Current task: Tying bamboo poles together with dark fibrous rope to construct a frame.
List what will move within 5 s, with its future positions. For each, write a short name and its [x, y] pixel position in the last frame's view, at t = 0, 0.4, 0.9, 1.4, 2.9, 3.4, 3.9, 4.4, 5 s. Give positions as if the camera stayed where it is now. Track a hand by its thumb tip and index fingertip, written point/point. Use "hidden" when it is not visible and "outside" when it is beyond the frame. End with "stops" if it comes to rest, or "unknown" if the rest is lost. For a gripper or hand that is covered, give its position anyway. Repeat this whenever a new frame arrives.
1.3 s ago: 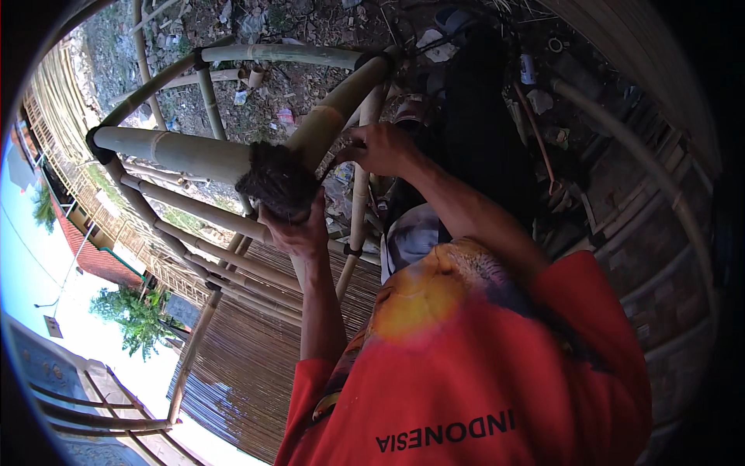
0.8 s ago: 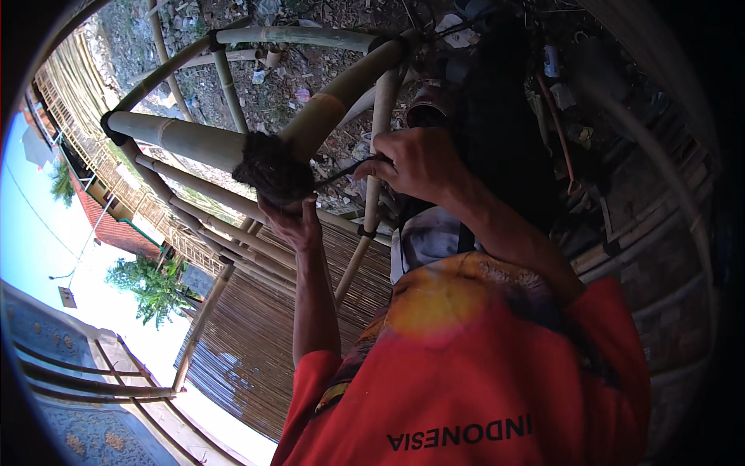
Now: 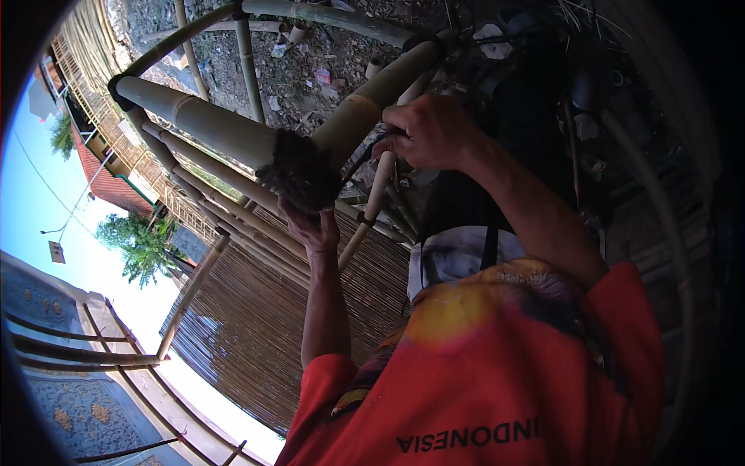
dark fibrous rope: [362, 156] [352, 160] [331, 160] [285, 176] [271, 154] [261, 137] [318, 73] [323, 70] [168, 109]
left hand: [335, 197]/[280, 184] [333, 200]/[293, 185] [345, 206]/[295, 190] [268, 187]/[263, 180] [272, 148]/[275, 138] [260, 150]/[268, 141] [273, 155]/[275, 156] [265, 150]/[264, 153] [260, 144]/[263, 147]
right hand: [380, 153]/[399, 130] [357, 140]/[365, 116] [320, 126]/[328, 117] [306, 147]/[284, 139] [309, 172]/[249, 176] [346, 164]/[303, 176] [414, 47]/[375, 21] [431, 28]/[412, 4] [82, 98]/[108, 48]

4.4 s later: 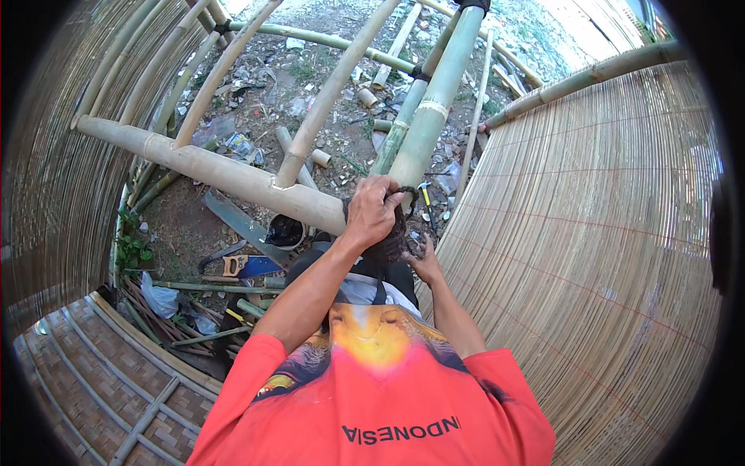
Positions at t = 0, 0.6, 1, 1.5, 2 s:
dark fibrous rope: [410, 205] [493, 219] [394, 114] [429, 149] [410, 138]
left hand: [406, 197]/[401, 190] [411, 195]/[405, 190] [411, 193]/[401, 191] [399, 187]/[389, 183] [394, 186]/[383, 185]
right hand: [409, 252]/[419, 239] [540, 250]/[533, 251] [359, 3]/outside [429, 119]/[447, 107] [430, 80]/[463, 52]

